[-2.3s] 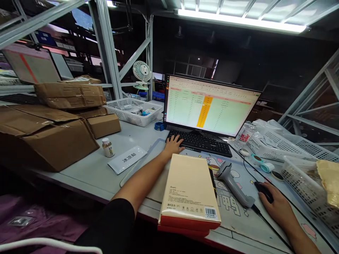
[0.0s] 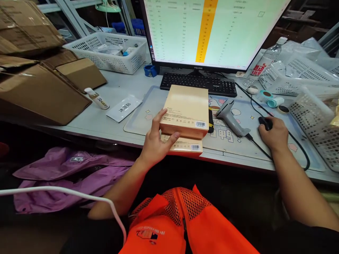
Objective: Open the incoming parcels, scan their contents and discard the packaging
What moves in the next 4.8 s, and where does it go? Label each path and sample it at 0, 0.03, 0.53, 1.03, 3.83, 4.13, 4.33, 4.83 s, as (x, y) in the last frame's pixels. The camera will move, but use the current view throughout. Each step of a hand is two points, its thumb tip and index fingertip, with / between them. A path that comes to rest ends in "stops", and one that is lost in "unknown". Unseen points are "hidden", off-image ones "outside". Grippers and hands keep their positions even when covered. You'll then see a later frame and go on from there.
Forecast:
stack of cream and red product boxes: (185, 116) (185, 116) (180, 118) (175, 122) hidden hidden hidden hidden
left hand: (178, 132)/(165, 110) (178, 132)/(165, 110) (164, 130)/(159, 119) (167, 133)/(145, 115) (23, 128)/(14, 120) (80, 102)/(63, 92) (96, 104)/(82, 96) (105, 96)/(96, 94)
right hand: (262, 124)/(265, 116) (262, 124)/(265, 116) (262, 104)/(262, 98) (223, 85)/(226, 79) unknown

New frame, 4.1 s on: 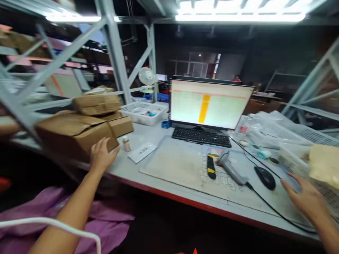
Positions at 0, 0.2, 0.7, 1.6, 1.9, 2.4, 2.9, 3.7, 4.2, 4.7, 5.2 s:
small bottle with white cap: (127, 144) (127, 144) (126, 141) (184, 135) (189, 146) (190, 147) (189, 150) (186, 149) stops
flat white sachet: (142, 152) (142, 152) (142, 152) (142, 152) (142, 152) (142, 152) (142, 152) (142, 152) (158, 175) (186, 181) (186, 175)
grey barcode scanner: (230, 169) (230, 169) (230, 169) (230, 169) (227, 163) (224, 151) (214, 153) (212, 153) (211, 153) (219, 159) (217, 160)
left hand: (119, 145)/(112, 138) (126, 147)/(119, 140) (133, 141)/(127, 139) (185, 129)/(184, 131) (191, 141)/(189, 142) (192, 147)/(192, 143) (186, 148)/(186, 146) (174, 143)/(169, 134) (159, 192)/(159, 172) (184, 194)/(187, 184) (183, 180)/(185, 171)
right hand: (284, 180)/(282, 171) (269, 175)/(271, 168) (259, 175)/(258, 168) (257, 174)/(258, 164) (227, 167)/(230, 160) (221, 156)/(229, 161) (212, 158)/(215, 161) (210, 159)/(212, 159) (210, 159)/(214, 160) (219, 167)/(225, 169) (216, 168)/(221, 169)

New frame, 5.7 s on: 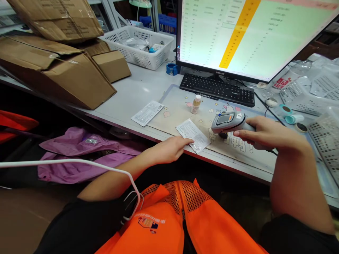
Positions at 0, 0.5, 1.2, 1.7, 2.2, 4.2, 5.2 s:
flat white sachet: (193, 135) (191, 133) (153, 103) (131, 110) (132, 111) (132, 111) (191, 156)
grey barcode scanner: (233, 123) (214, 143) (244, 125) (248, 130) stops
black computer mouse: (282, 140) (282, 140) (282, 140) (280, 139) (277, 137) (276, 139) (294, 139)
left hand: (181, 147)/(193, 142) (182, 147)/(192, 144) (154, 112)/(156, 110) (151, 112)/(145, 107) (233, 109)/(233, 110) (207, 175)/(209, 157) (183, 147)/(189, 144)
right hand: (230, 135)/(235, 136) (219, 154)/(223, 152) (240, 131)/(251, 121) (275, 139)/(281, 130) (271, 139)/(271, 131) (271, 141)/(273, 133) (218, 171)/(218, 139)

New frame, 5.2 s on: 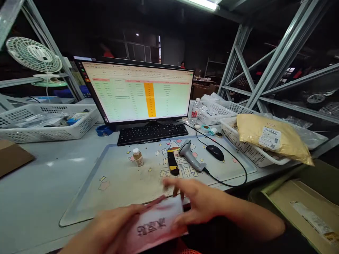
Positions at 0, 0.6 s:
left hand: (128, 231)/(138, 217) (140, 146)/(127, 138)
right hand: (174, 232)/(163, 191) (209, 109)/(212, 115)

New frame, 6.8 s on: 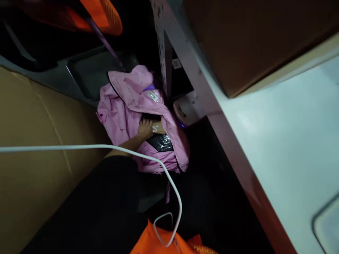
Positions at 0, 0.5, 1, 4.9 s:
cardboard parcel printed 'beauty': (157, 128) (124, 136) hidden hidden
left hand: (155, 132)/(154, 123) (104, 175)/(111, 150) unknown

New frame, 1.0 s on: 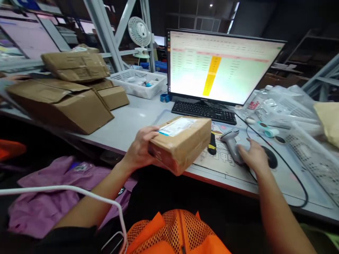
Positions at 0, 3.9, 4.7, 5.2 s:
cardboard parcel printed 'beauty': (181, 143) (186, 161) (187, 165) (170, 138)
left hand: (168, 153)/(165, 134) (165, 172)/(173, 159) (163, 179)/(169, 164) (155, 145)/(149, 129)

